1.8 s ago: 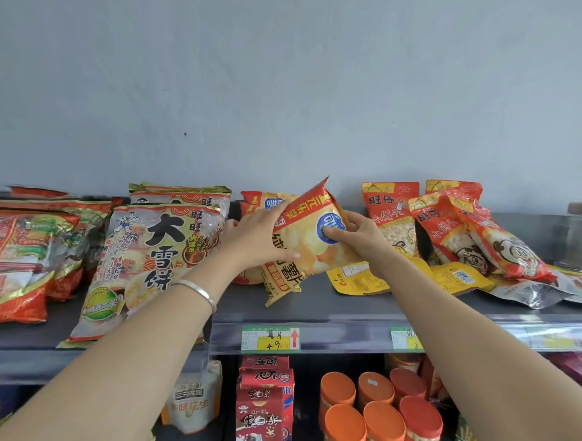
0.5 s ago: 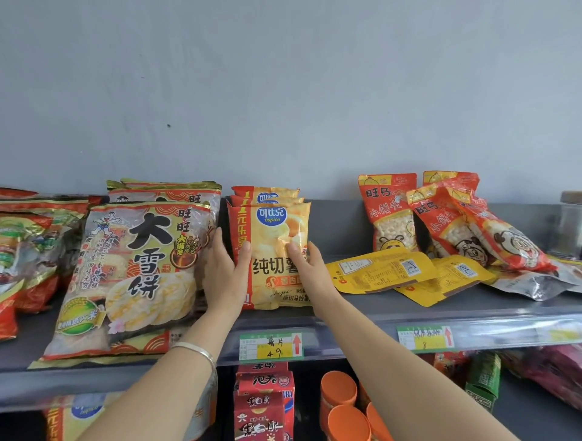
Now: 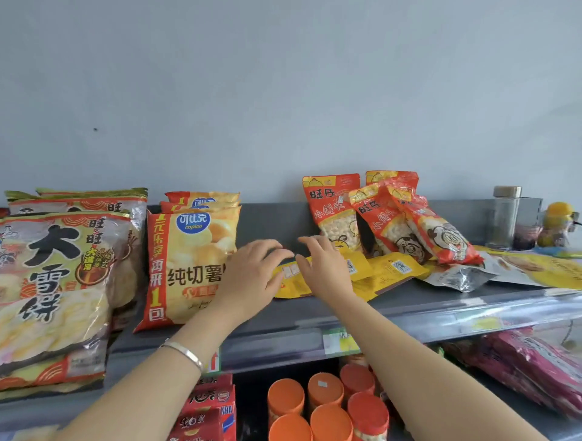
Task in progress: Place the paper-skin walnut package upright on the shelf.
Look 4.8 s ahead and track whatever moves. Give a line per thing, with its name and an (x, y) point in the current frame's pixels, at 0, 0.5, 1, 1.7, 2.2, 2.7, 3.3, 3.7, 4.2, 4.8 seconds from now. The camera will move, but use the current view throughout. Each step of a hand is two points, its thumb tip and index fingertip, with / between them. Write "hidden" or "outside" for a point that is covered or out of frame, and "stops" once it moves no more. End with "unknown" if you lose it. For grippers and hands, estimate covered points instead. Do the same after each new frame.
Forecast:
yellow paper-skin walnut pouch: (350, 266) (327, 263) (338, 236) (369, 217) (364, 212) (314, 186) (316, 205) (318, 217) (319, 225) (319, 225)
yellow paper-skin walnut pouch: (391, 273) (391, 273) (391, 273) (363, 288) (371, 281) (312, 248) (306, 240) (281, 237) (284, 235) (288, 233)
left hand: (282, 269)/(288, 253) (305, 277)/(308, 281) (327, 239)/(332, 226) (341, 277)/(320, 267) (333, 256)/(343, 255) (264, 201)/(274, 212) (279, 241)/(282, 245) (253, 241)/(255, 240) (272, 238)/(243, 220) (350, 238)/(337, 215)
right hand: (298, 253)/(300, 235) (335, 272)/(338, 268) (349, 235)/(344, 239) (385, 227)/(388, 241) (379, 223)/(371, 230) (330, 225)/(326, 227) (330, 251)/(320, 248) (317, 244)/(311, 241) (332, 239)/(326, 232) (385, 229)/(377, 219)

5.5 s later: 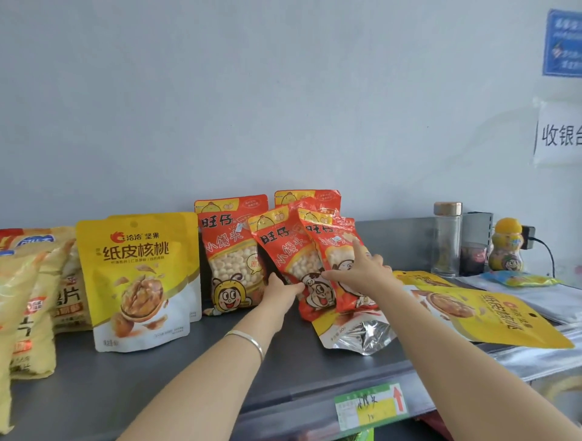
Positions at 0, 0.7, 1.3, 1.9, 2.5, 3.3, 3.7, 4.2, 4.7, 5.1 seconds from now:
red snack bag with cow cartoon: (341, 255) (330, 240) (267, 256) (251, 264) (222, 288) (230, 285) stops
red snack bag with cow cartoon: (291, 255) (286, 236) (218, 254) (210, 255) (226, 211) stops
red snack bag with bee cartoon: (309, 199) (309, 199) (309, 199) (309, 199) (309, 199) (309, 240) (305, 240) (323, 224) (316, 167) (245, 188)
left hand: (304, 280)/(277, 273) (308, 254)/(284, 250) (230, 280)/(197, 270) (215, 281)/(213, 263) (217, 293)/(195, 265) (311, 261)/(301, 236) (314, 252)/(283, 241) (323, 248)/(304, 228) (294, 226)/(271, 184) (228, 259)/(188, 205)
right hand: (318, 272)/(355, 237) (319, 259)/(350, 229) (244, 285)/(285, 259) (229, 287)/(269, 255) (246, 301)/(250, 276) (330, 255)/(340, 236) (328, 256)/(344, 244) (338, 241)/(340, 240) (325, 198)/(331, 197) (261, 219)/(272, 215)

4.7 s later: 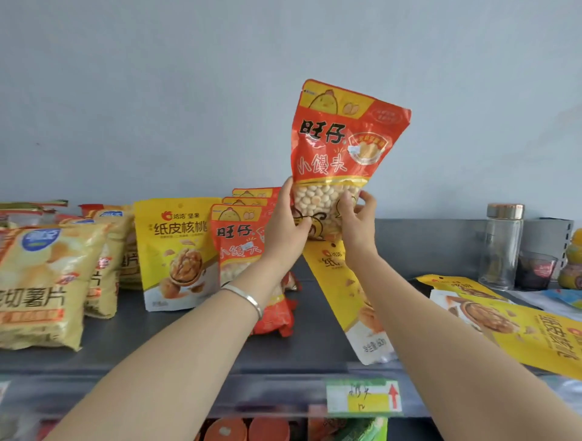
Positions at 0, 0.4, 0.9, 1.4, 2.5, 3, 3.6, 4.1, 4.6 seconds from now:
red snack bag with bee cartoon: (341, 159) (264, 178) (250, 241) (234, 267) (257, 279) stops
yellow paper-skin walnut pouch: (350, 300) (350, 300) (350, 300) (350, 300) (402, 337) (376, 334) (376, 307) (360, 257) (220, 232)
left hand: (310, 216)/(290, 175) (244, 241)/(213, 190) (250, 275)/(212, 235) (248, 319)/(209, 255) (284, 322)/(291, 289) (366, 348)/(355, 317) (373, 347)/(371, 293) (374, 283)/(354, 262) (191, 251)/(157, 218)
right hand: (345, 190)/(355, 190) (277, 206)/(291, 204) (275, 247)/(289, 246) (243, 289)/(281, 254) (327, 296)/(330, 287) (368, 311)/(371, 322) (380, 264)/(376, 269) (411, 232)/(401, 238) (256, 235)/(248, 227)

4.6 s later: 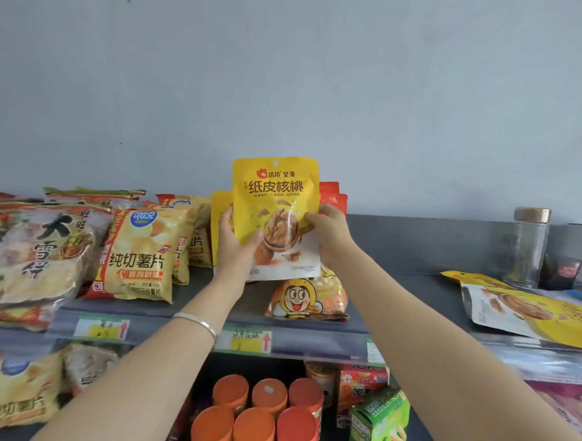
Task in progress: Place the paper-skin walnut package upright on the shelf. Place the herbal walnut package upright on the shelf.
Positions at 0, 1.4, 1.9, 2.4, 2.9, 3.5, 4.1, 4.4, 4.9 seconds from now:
yellow paper-skin walnut pouch: (276, 219) (239, 237) stops
yellow paper-skin walnut pouch: (526, 314) (526, 314) (526, 314) (549, 325) (489, 312) (447, 272) (423, 257) (416, 255) (413, 251)
yellow herbal walnut pouch: (475, 279) (475, 279) (475, 279) (475, 279) (475, 279) (475, 279) (475, 279) (475, 279) (490, 294)
left hand: (261, 231)/(235, 205) (231, 267)/(227, 242) (347, 254)/(354, 240) (490, 304)/(479, 282) (511, 318)/(487, 287) (446, 284)/(418, 276) (430, 258)/(405, 242) (423, 258)/(418, 247) (420, 252)/(418, 244)
right hand: (310, 222)/(305, 215) (250, 252)/(261, 228) (375, 250)/(372, 235) (504, 281)/(503, 274) (547, 299)/(559, 299) (527, 255)/(507, 263) (465, 257)/(458, 256) (464, 248)/(454, 248) (473, 276)/(489, 284)

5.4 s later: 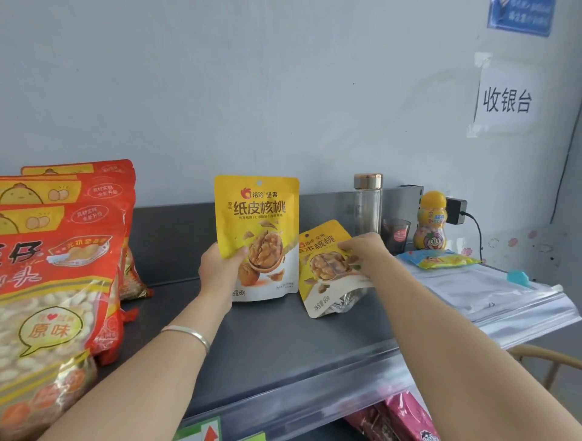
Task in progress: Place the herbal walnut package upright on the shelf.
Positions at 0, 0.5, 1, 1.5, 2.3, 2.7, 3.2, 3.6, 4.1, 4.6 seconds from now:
red snack bag with bee cartoon: (53, 314) (53, 314) (53, 314) (53, 314) (53, 314) (53, 314) (53, 314) (53, 314) (53, 314) (51, 292)
yellow paper-skin walnut pouch: (258, 237) (273, 229) (239, 197) outside outside hidden hidden hidden hidden hidden
yellow herbal walnut pouch: (332, 268) (345, 274) (331, 239) (28, 266) outside outside outside outside outside outside
left hand: (246, 248)/(243, 240) (242, 237)/(249, 245) (176, 212)/(187, 228) outside outside outside outside outside outside outside
right hand: (333, 250)/(344, 250) (368, 264)/(362, 262) (366, 215)/(358, 219) (97, 221)/(78, 236) outside outside outside outside outside (43, 308)/(90, 268)

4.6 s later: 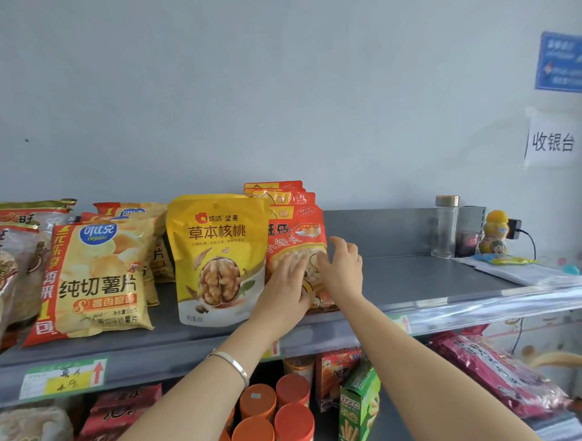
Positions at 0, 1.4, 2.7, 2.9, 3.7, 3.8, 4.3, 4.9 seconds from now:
red snack bag with cow cartoon: (289, 198) (328, 203) (306, 195) (304, 197) (282, 209) (282, 209) (281, 216) (298, 213)
red snack bag with cow cartoon: (273, 191) (273, 191) (273, 191) (273, 191) (268, 210) (265, 209) (262, 212) (282, 210)
red snack bag with bee cartoon: (298, 250) (345, 259) (325, 259) (324, 262) (317, 268) (317, 269) (318, 263) (335, 265)
left hand: (312, 284)/(307, 246) (326, 233)/(298, 231) (309, 230)/(300, 232) (303, 234)/(292, 229) (298, 224)/(273, 218) (296, 222)/(268, 218) (291, 227)/(261, 220) (308, 224)/(280, 217)
right hand: (323, 251)/(332, 236) (345, 228)/(341, 233) (334, 213)/(319, 226) (339, 209)/(324, 226) (294, 193)/(286, 184) (291, 190)/(284, 181) (268, 203)/(275, 199) (286, 198)/(288, 197)

